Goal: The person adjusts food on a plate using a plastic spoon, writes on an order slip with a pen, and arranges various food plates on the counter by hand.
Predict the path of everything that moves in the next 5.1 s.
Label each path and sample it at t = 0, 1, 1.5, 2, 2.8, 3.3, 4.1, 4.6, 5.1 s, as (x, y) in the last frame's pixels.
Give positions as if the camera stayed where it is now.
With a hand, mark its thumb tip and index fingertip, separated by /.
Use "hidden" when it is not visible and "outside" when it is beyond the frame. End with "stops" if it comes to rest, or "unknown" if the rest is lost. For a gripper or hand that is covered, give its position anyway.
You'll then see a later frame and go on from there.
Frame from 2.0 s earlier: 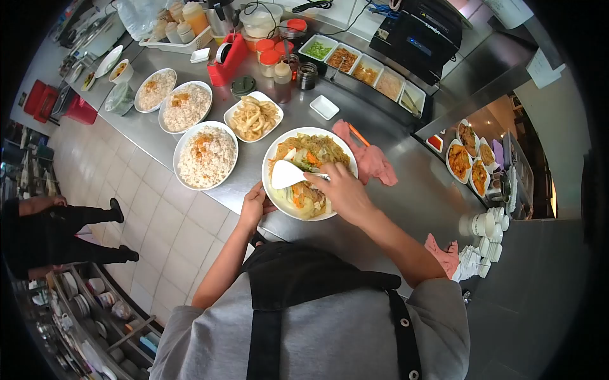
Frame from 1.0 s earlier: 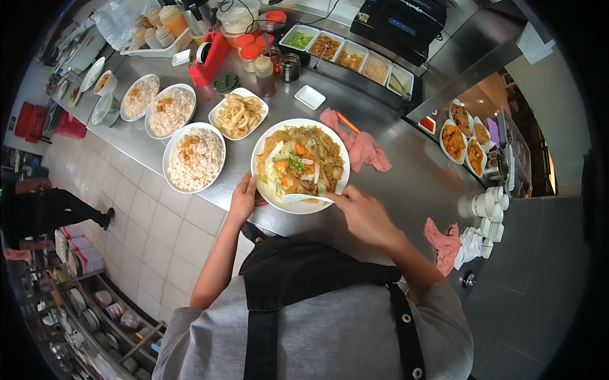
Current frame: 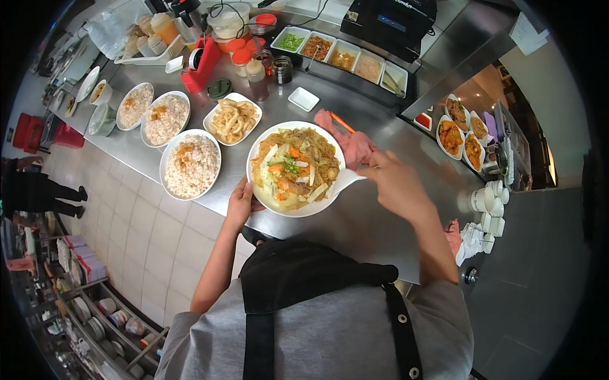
white plastic serving spoon: (347, 179) (326, 139) (314, 120) (294, 203) (402, 85) stops
left hand: (249, 183)/(250, 174) (251, 187)/(247, 175) (250, 186)/(247, 174) (239, 187)/(238, 176) (250, 180)/(255, 177) (263, 201)/(262, 196) (271, 203)/(273, 195) (281, 209)/(288, 208) (250, 181)/(255, 183)
right hand: (382, 183)/(362, 173) (345, 134)/(338, 130) (336, 121)/(328, 115) (333, 207)/(326, 202) (424, 107)/(423, 101) (381, 145)/(387, 143) (338, 161)/(336, 157) (398, 149)/(389, 149) (343, 170)/(344, 164)

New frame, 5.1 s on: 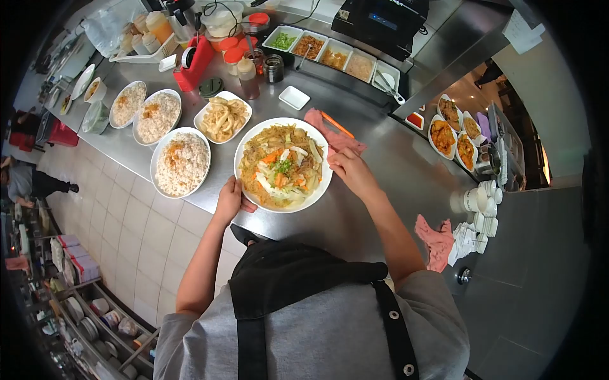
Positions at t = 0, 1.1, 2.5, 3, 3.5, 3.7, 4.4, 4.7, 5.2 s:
large white plate of stir-fried noodles and vegetables: (283, 165) (292, 166) (450, 197) stops
pink cleaning cloth: (338, 140) (333, 235) (309, 183) (232, 164) (235, 173) stops
orange pen: (337, 124) (337, 124) (337, 124) (337, 124) (332, 119) (338, 124) (320, 178) (343, 173) (341, 179)
white printed order slip: hidden hidden outside (312, 140) (305, 166) (305, 166) (303, 163) (307, 166) (309, 166)
left hand: (239, 179)/(244, 182) (262, 196)/(256, 181) (317, 221)/(331, 202) (260, 182)/(260, 165) (297, 179)/(297, 163) (297, 180)/(294, 162) (298, 180)/(295, 160) (299, 181)/(301, 161) (300, 181)/(301, 164)
right hand: (332, 168)/(333, 162) (327, 197)/(326, 188) (448, 126)/(452, 110) (326, 153)/(325, 155) (338, 131)/(341, 126) (331, 143)/(332, 138) (310, 170)/(316, 169) (335, 163)/(339, 162) (336, 172)/(340, 164)

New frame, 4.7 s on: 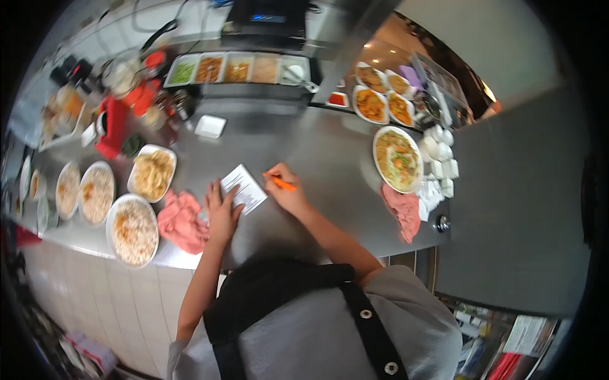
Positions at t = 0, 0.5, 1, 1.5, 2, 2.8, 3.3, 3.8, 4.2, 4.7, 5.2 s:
orange pen: (281, 181) (281, 189) (271, 204) (267, 201) (275, 196) (269, 205) (265, 212) (283, 194) (270, 195) (270, 203) (266, 206)
right hand: (268, 177)/(272, 174) (272, 186)/(272, 177) (258, 204)/(259, 201) (254, 200)/(258, 196) (267, 192)/(266, 187) (255, 205)/(258, 204) (253, 212)/(256, 209) (272, 191)/(276, 186) (259, 194)/(262, 187) (255, 203)/(259, 202) (252, 206)/(256, 203)

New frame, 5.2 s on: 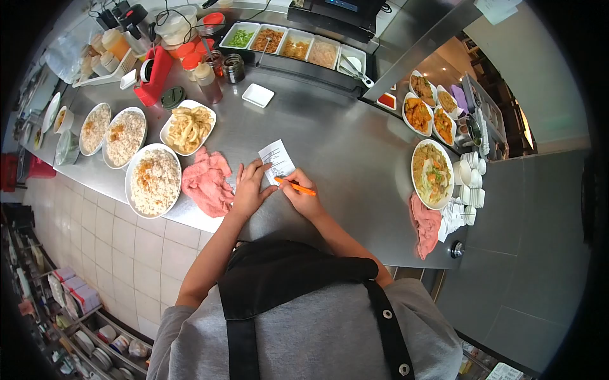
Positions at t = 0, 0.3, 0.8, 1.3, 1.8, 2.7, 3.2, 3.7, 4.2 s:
orange pen: (296, 186) (303, 184) (304, 158) (297, 146) stops
white printed order slip: (277, 162) (277, 163) (278, 161) (355, 10) hidden hidden hidden hidden hidden
square white dish of pale fried strips: (187, 127) (187, 127) (187, 127) (187, 127) (187, 127) (198, 125) (311, 152) (385, 148) (397, 136)
right hand: (284, 182)/(289, 180) (293, 176)/(298, 175) (306, 156)/(308, 152) (390, 17)/(386, 6) unknown

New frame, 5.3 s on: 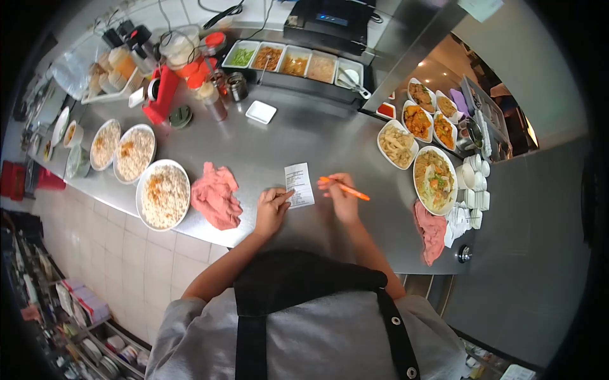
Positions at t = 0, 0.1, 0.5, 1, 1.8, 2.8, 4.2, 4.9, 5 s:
orange pen: (344, 188) (327, 197) (308, 208) (332, 199) (304, 178) (382, 219) (148, 155) (372, 259) (384, 261)
white printed order slip: (299, 185) (295, 183) (295, 181) (296, 181) (276, 163) stops
round white plate of fried rice: (163, 195) (163, 195) (163, 195) (163, 195) (162, 195) (335, 148) (342, 127) stops
round white plate of fried rice: (134, 153) (134, 153) (134, 153) (134, 153) (134, 153) (134, 153) (133, 157) (372, 220) (388, 223)
round white plate of fried rice: (106, 144) (106, 144) (106, 144) (106, 144) (106, 144) (106, 144) (105, 144) (218, 188) (276, 197)
left hand: (289, 206)/(291, 192) (288, 206)/(290, 190) (289, 208)/(289, 190) (282, 202)/(286, 187) (163, 228)/(164, 220) (320, 167)/(321, 156) (107, 158)/(111, 152) (191, 212)/(203, 198) (249, 227)/(258, 214)
right hand: (330, 181)/(330, 177) (310, 194)/(311, 192) (293, 206)/(298, 205) (326, 182)/(325, 176) (296, 164)/(299, 155) (372, 211)/(365, 207) (145, 165)/(146, 165) (367, 247)/(362, 241) (382, 249)/(377, 243)

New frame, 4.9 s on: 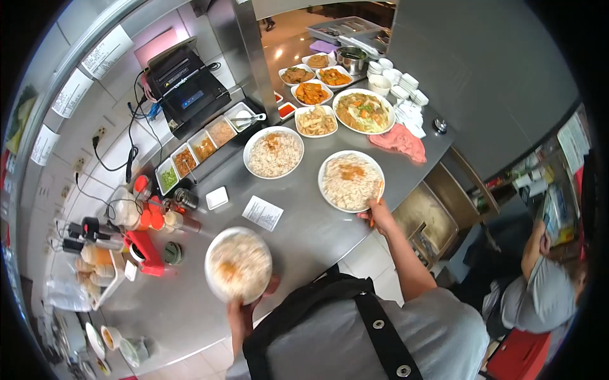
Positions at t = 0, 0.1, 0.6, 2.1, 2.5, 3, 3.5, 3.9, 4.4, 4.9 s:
pink cleaning cloth: (272, 284) (272, 284) (272, 284) (272, 284) (233, 277) (242, 278) stops
orange pen: (378, 201) (387, 194) (416, 174) (268, 211) (274, 225) (261, 227) stops
round white plate of fried rice: (351, 181) (364, 171) (383, 159) stops
round white plate of fried rice: (238, 266) (276, 234) (328, 172) stops
left hand: (237, 297)/(237, 283) (281, 268)/(279, 255) (315, 196)/(315, 193) (289, 251)/(275, 232) (266, 272)/(258, 263) (256, 282)/(241, 271) (276, 251)/(263, 239) (276, 255)/(261, 241) (275, 264)/(262, 251) (205, 352)/(197, 350)
right hand: (368, 200)/(362, 200) (380, 189)/(373, 190) (409, 176)/(404, 182) (271, 209)/(268, 204) (268, 209)/(259, 200) (260, 214)/(253, 201) (284, 222)/(281, 219) (278, 227)/(278, 220) (260, 231)/(252, 219) (197, 263)/(186, 259)

